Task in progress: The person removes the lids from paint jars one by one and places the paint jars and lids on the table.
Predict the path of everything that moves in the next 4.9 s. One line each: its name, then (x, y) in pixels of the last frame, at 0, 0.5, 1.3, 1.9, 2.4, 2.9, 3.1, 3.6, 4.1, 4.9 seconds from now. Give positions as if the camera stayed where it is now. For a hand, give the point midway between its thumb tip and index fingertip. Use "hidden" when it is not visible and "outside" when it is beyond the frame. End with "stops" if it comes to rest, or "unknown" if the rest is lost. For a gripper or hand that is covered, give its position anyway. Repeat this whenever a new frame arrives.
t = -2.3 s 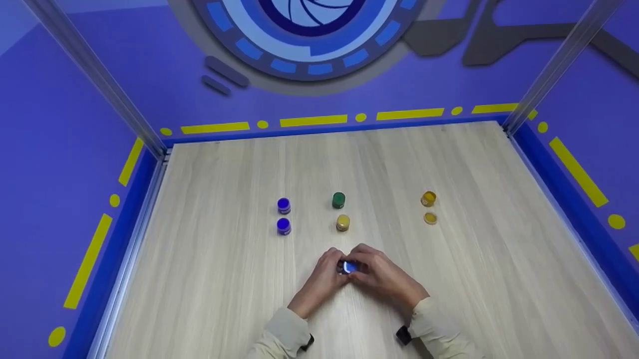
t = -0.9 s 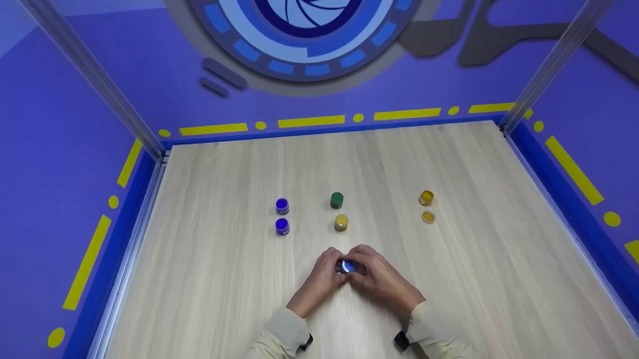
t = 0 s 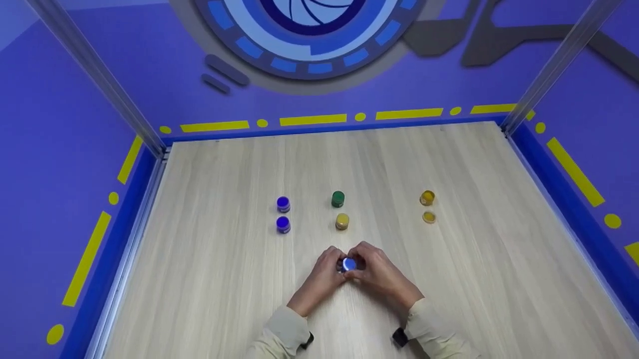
blue paint jar: (344, 265) (344, 266) (346, 266) (348, 267) (348, 266) (348, 266) (350, 265) (362, 257) (376, 247) (386, 224)
blue jar lid: (349, 264) (349, 265) (361, 262) (380, 253) (394, 236) (399, 234) (402, 236) (406, 239) (412, 241) (415, 244)
left hand: (352, 271) (352, 271) (354, 271) (355, 272) (355, 270) (354, 271) (355, 271) (368, 263) (380, 253) (389, 229)
right hand: (350, 270) (349, 270) (362, 266) (379, 258) (395, 240) (401, 238) (403, 240) (408, 242) (414, 245) (416, 249)

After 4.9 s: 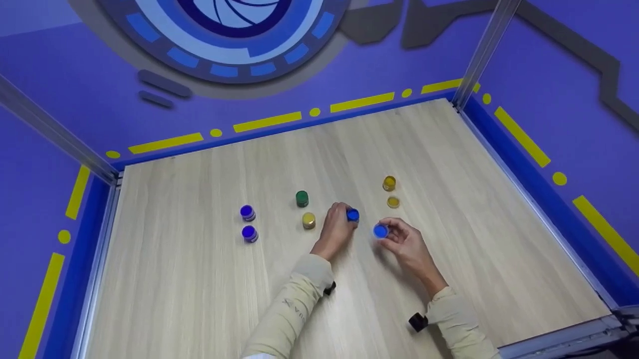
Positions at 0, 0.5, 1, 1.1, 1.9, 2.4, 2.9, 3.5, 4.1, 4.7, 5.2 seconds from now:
blue paint jar: (352, 215) (354, 203) (356, 195) (356, 194) stops
blue jar lid: (380, 231) (381, 230) (380, 225) (379, 224) (372, 214) (367, 211) stops
left hand: (356, 220) (358, 208) (359, 200) (360, 199) (361, 195) (361, 195) (361, 194) (360, 195) (360, 195) (351, 194) (348, 193)
right hand: (382, 236) (384, 235) (382, 230) (383, 229) (374, 220) (372, 217) (368, 213) stops

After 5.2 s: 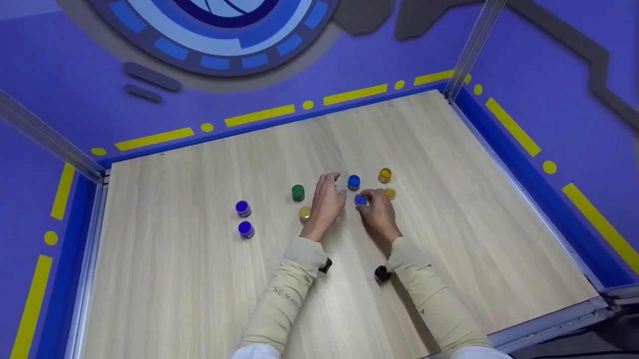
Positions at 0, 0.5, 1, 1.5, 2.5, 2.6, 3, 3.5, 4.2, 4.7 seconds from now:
pale yellow paint jar: (305, 215) (305, 215) (306, 214) (306, 215) (316, 235) (317, 237) (319, 244) (320, 251) stops
pale yellow jar lid: (305, 211) (305, 212) (306, 212) (306, 213) (317, 233) (318, 235) (320, 242) (321, 250) stops
left hand: (345, 186) (311, 202) (312, 215) (312, 219) (322, 240) (323, 242) (326, 249) (328, 255) stops
right hand: (363, 205) (363, 205) (363, 205) (363, 204) (363, 203) (363, 203) (367, 204) (347, 229) (328, 262) (326, 258)

